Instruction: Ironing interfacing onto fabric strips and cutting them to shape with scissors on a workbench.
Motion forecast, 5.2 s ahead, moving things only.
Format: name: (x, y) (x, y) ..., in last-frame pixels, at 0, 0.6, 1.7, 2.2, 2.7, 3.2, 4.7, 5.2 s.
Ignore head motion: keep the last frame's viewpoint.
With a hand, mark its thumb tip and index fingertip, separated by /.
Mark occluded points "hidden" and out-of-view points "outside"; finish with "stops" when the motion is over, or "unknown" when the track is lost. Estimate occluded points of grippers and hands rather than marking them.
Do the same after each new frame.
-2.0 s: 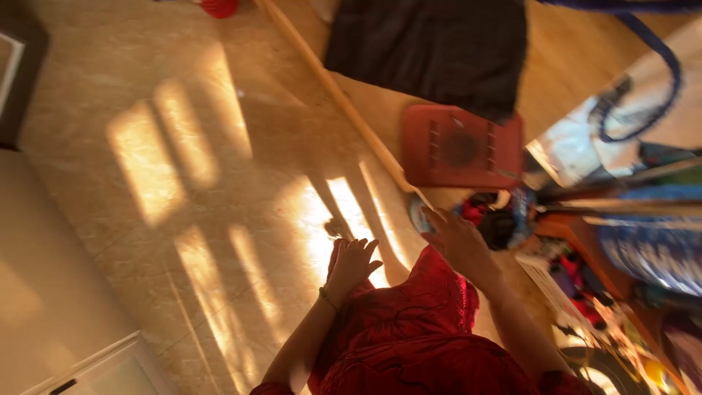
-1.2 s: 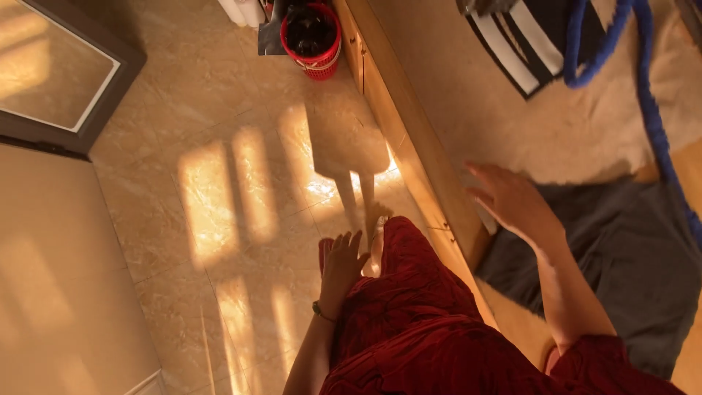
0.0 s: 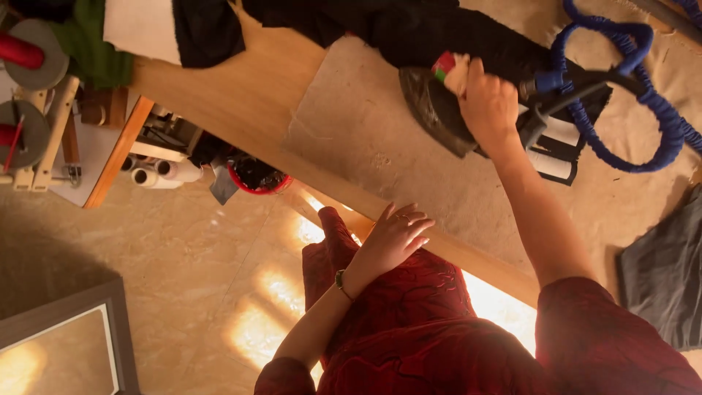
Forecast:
steam iron with red handle and blue hose: (466, 108) (509, 111) (530, 109) (495, 87) (489, 84) (487, 86) (488, 108) (510, 85)
left hand: (425, 239)/(432, 224) (402, 174)/(400, 150) (399, 166)/(402, 143) (398, 162)/(398, 142) (299, 172)/(294, 152) (238, 98)/(227, 78) (404, 183)/(405, 150) (403, 177)/(403, 152)
right hand: (471, 94)/(476, 76) (509, 116)/(520, 87) (541, 94)/(550, 104) (511, 69)/(514, 68) (504, 65)/(516, 59) (502, 63)/(513, 64) (489, 90)/(498, 88) (505, 54)/(518, 46)

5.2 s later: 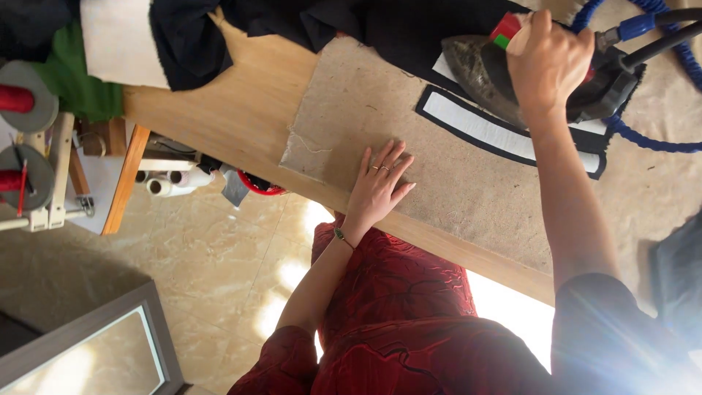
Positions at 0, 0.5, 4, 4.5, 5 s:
steam iron with red handle and blue hose: (529, 77) (530, 67) hidden (584, 117) (595, 153)
left hand: (414, 183)/(412, 158) (413, 182)/(411, 161) (521, 199)/(531, 164) (521, 192)/(523, 162) (429, 132)/(417, 106)

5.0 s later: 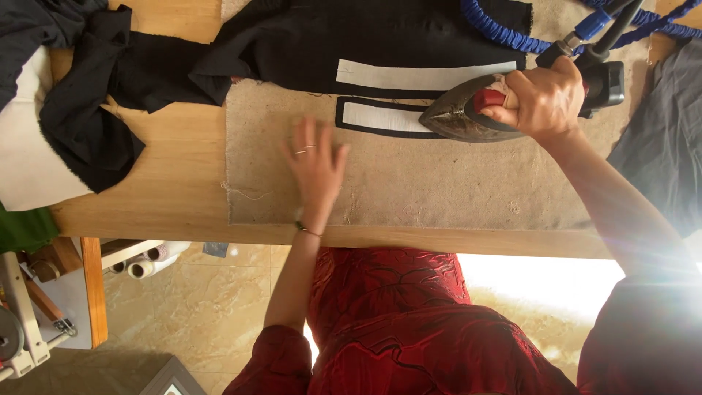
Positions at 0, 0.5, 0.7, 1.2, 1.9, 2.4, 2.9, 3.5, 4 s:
steam iron with red handle and blue hose: (510, 104) (498, 76) (488, 83) (484, 81) (393, 116) stops
left hand: (349, 142)/(329, 122) (309, 136)/(289, 117) (309, 136)/(289, 117) (308, 135)/(288, 115) (311, 138)/(289, 118) (312, 136)/(291, 115) (358, 167)/(337, 147) (463, 202)/(455, 177) (468, 206)/(456, 183)
right hand: (485, 111)/(522, 100) (465, 61)/(504, 55) (452, 68)/(491, 59) (443, 61)/(482, 61) (335, 109)/(373, 94) (342, 114)/(361, 79) (486, 181)/(490, 167) (540, 173)/(543, 162) (573, 117)/(585, 92)

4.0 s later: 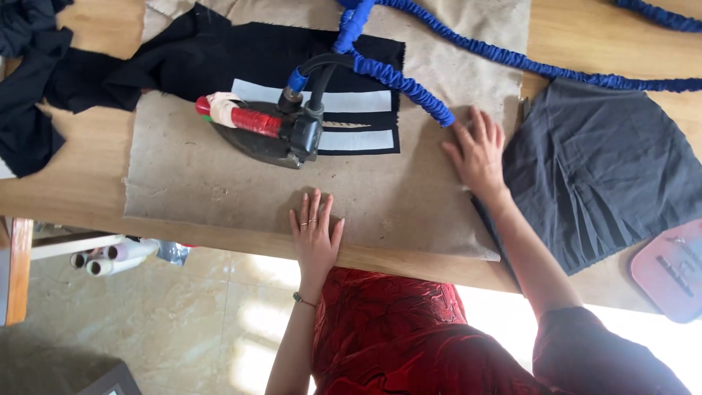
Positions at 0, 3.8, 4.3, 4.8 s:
left hand: (343, 221)/(331, 196) (203, 178)/(186, 159) (201, 175)/(186, 156) (195, 167)/(181, 150)

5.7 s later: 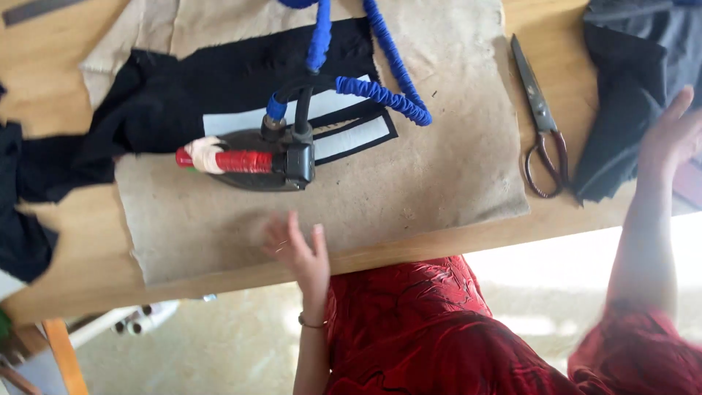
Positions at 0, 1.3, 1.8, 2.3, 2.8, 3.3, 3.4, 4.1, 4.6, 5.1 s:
large tailor's scissors: (542, 123) (500, 47) (468, 47) (463, 50) (459, 48) (450, 53) (448, 55) (436, 53) (436, 61) (423, 66)
dark gray fabric piece: (636, 88) (620, 81) stops
left hand: (316, 228)/(293, 213) (428, 138)/(438, 126) (429, 143)/(426, 118) (415, 126)/(392, 96) (414, 124)/(390, 96) (416, 131)/(393, 97) (418, 130)/(391, 97) (414, 124)/(391, 96) (399, 130)/(393, 100) (419, 120)/(410, 101)
right hand: (692, 86)/(694, 107) (524, 38)/(495, 44) (483, 32)/(450, 43) (482, 36)/(451, 39) (475, 38)/(447, 38) (455, 50)/(444, 48) (454, 53)/(448, 50) (439, 58)/(419, 66) (436, 66)/(455, 61) (420, 69)/(407, 66)

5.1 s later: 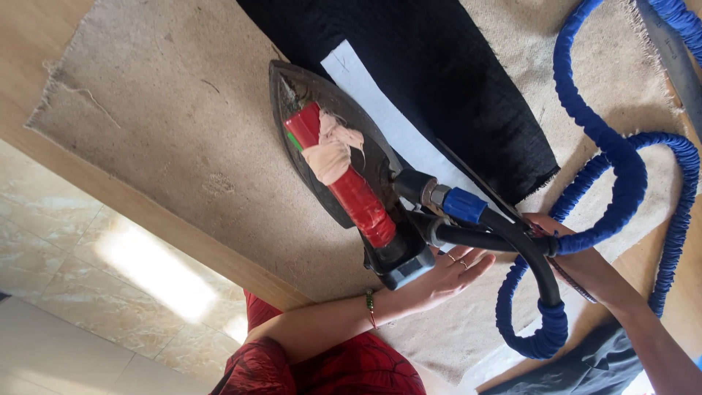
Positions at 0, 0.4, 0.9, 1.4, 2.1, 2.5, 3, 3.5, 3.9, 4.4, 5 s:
large tailor's scissors: (513, 215) (510, 214) (498, 201) (485, 188) (464, 173) (456, 166) (448, 153) (441, 140) (437, 131) (535, 215) (508, 370)
left hand: (472, 261)/(492, 255) (479, 260)/(497, 256) (427, 242)/(444, 239) (459, 253)/(486, 250) (455, 249)/(487, 253) (454, 258)/(486, 257) (457, 260)/(488, 260) (459, 266)/(489, 265) (462, 257)/(488, 257) (479, 279)/(485, 273) (385, 312)/(398, 302)
right hand: (529, 250)/(516, 219) (525, 254)/(515, 214) (508, 242)/(501, 210) (502, 233)/(494, 204) (475, 218)/(473, 187) (475, 216)/(462, 192) (468, 207)/(455, 185) (450, 180)/(442, 173) (449, 174)/(441, 164) (537, 264)/(554, 280) outside/(517, 375)

